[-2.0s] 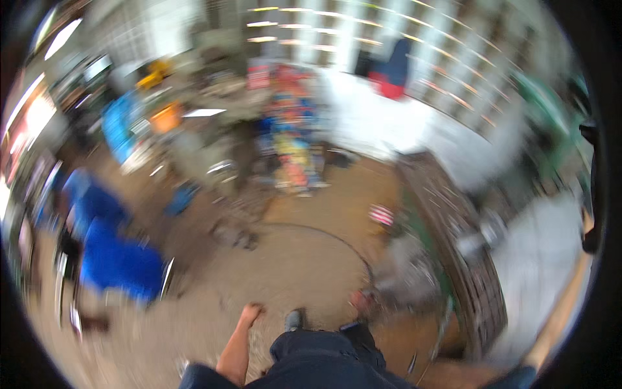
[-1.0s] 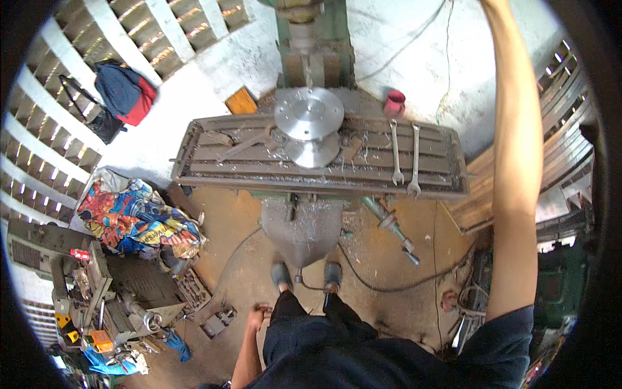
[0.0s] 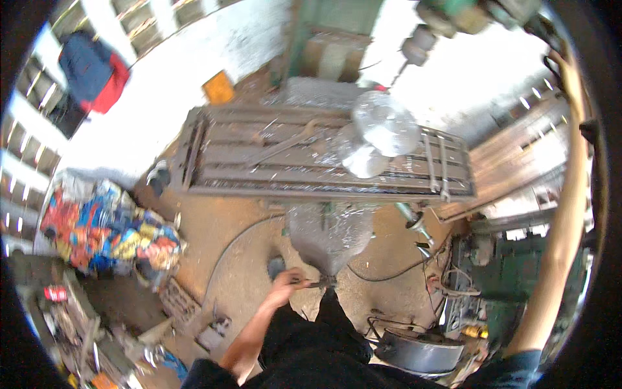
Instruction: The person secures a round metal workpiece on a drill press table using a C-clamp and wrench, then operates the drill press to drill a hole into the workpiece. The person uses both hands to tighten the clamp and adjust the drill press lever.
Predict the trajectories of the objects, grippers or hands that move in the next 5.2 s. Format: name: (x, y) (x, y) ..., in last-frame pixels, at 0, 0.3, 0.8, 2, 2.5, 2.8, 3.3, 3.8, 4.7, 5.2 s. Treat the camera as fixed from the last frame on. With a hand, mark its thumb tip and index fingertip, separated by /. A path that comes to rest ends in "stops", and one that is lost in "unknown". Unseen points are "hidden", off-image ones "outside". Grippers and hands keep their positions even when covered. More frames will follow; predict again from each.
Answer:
dark bent crank handle: (307, 285) (217, 204) (246, 138) (242, 146) stops
small steel crank handle: (424, 249) (424, 249) (424, 249) (424, 249) (424, 249) (422, 248) (441, 276) (469, 165) (458, 165) (458, 165)
left hand: (308, 285)/(303, 281) (175, 229)/(180, 232) (241, 167)/(238, 167) (246, 231)/(245, 230) (233, 233)/(231, 231) (252, 199)/(251, 198) (288, 180)/(287, 181) (400, 68)/(373, 39) (417, 66)/(405, 46) (287, 129)/(281, 119)

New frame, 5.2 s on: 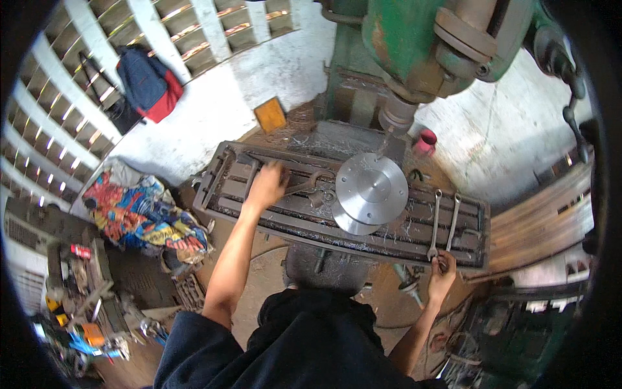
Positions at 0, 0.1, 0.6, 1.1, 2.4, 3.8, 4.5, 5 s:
dark hook spanner: (300, 188) (296, 187) (296, 188) (289, 197) (217, 206) (170, 192) (245, 168) (377, 148)
left hand: (290, 178)/(287, 167) (285, 200)/(284, 187) (284, 203)/(282, 186) (301, 212)/(297, 206) (219, 231)/(210, 227) (201, 209)/(187, 208) (235, 186)/(228, 174) (348, 172)/(337, 162)
right hand: (435, 258)/(441, 252) (429, 266)/(435, 259) (457, 243)/(464, 235) (336, 272)/(340, 255) (261, 252)/(261, 248) (292, 257)/(291, 246) (441, 255)/(451, 253) (442, 260)/(445, 255)

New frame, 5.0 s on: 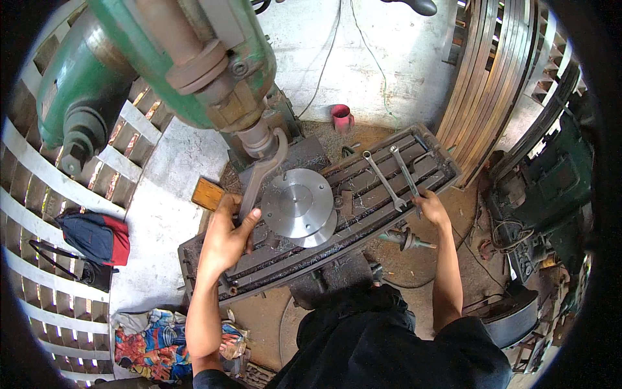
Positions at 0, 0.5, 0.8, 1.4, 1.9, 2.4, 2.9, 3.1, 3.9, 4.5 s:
dark hook spanner: (257, 181) (256, 187) (246, 180) (233, 176) (229, 164) (237, 174) (227, 219) (221, 240) (248, 243) (242, 249)
long silver combination wrench: (407, 177) (412, 160) (368, 180) (236, 190) (269, 227) (273, 259) (388, 184) (378, 196) (359, 196) (359, 196)
left hand: (258, 212)/(247, 210) (260, 213)/(253, 211) (243, 206)/(237, 202) (200, 211)/(197, 203) (189, 181)/(188, 176) (199, 199)/(201, 189) (211, 244)/(211, 240) (227, 263)/(229, 276) (250, 280)/(241, 268) (276, 173)/(272, 164)
right hand: (415, 200)/(415, 194) (409, 211)/(398, 211) (364, 245)/(339, 249) (255, 225)/(258, 241) (241, 241)/(247, 247) (288, 286)/(290, 284) (396, 227)/(400, 228) (392, 221)/(398, 215) (352, 197)/(355, 168) (255, 153)/(257, 130)

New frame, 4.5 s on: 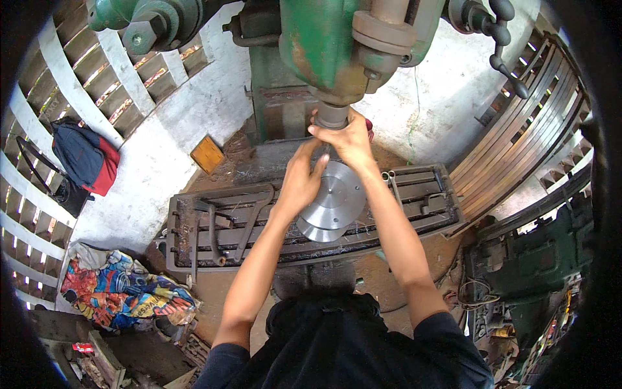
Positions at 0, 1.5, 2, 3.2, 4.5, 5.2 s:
round steel collet nut: (330, 124) (331, 129) (331, 130) (329, 132) (330, 137) (326, 165)
left hand: (321, 159)/(318, 149) (329, 149)/(332, 146) (328, 149)/(331, 146) (326, 148)/(330, 148) (324, 151)/(325, 150) (323, 183)/(317, 156)
right hand: (312, 131)/(319, 110) (332, 141)/(354, 113) (328, 142)/(353, 116) (309, 141)/(327, 114) (311, 147)/(326, 113) (312, 178)/(324, 147)

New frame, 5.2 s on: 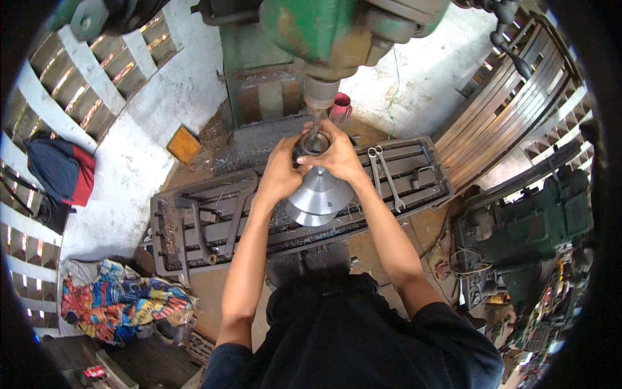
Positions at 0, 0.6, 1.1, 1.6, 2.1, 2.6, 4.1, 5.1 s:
round steel collet nut: (313, 146) (315, 144) (319, 144) (324, 145) (329, 141) (332, 109) (318, 113) (314, 113)
steel drill bit: (315, 128) (322, 114) (324, 117) (329, 119) (338, 110) hidden (314, 139) (316, 140)
left hand: (310, 165)/(301, 136) (322, 155)/(311, 131) (324, 157)/(310, 134) (327, 161)/(310, 129) (328, 156)/(317, 138) (332, 130)/(321, 108) (330, 128)/(310, 92) (341, 116)/(315, 89)
right hand: (299, 161)/(308, 126) (327, 111)/(318, 114) (328, 114)/(320, 118) (339, 142)/(342, 113) (339, 131)/(343, 116) (340, 136)/(353, 101) (321, 128)/(334, 100) (328, 113)/(327, 102)

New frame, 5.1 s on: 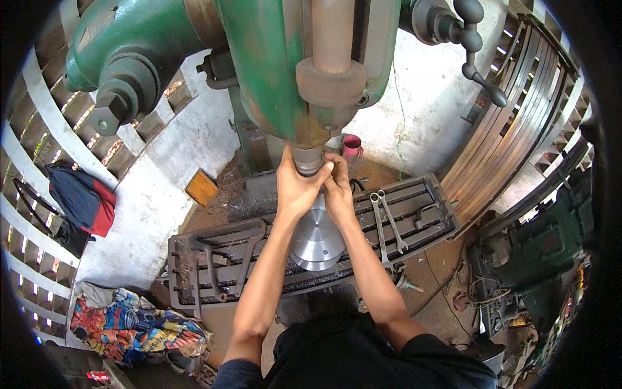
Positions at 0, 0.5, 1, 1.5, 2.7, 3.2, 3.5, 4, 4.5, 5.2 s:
left hand: (332, 171)/(308, 146) (332, 171)/(312, 151) (312, 173)/(299, 139) (311, 181)/(290, 147) (317, 199)/(289, 165) (325, 187)/(292, 152) (317, 168)/(301, 145) (313, 163)/(314, 147) (305, 166)/(306, 155) (301, 165)/(301, 154)
right hand: (323, 166)/(324, 155) (323, 174)/(317, 163) (331, 176)/(325, 170) (344, 185)/(338, 179) (356, 193)/(353, 186) (348, 199)/(347, 193) (317, 194)/(336, 165) (306, 189)/(290, 159) (281, 184)/(296, 154) (295, 192)/(297, 155)

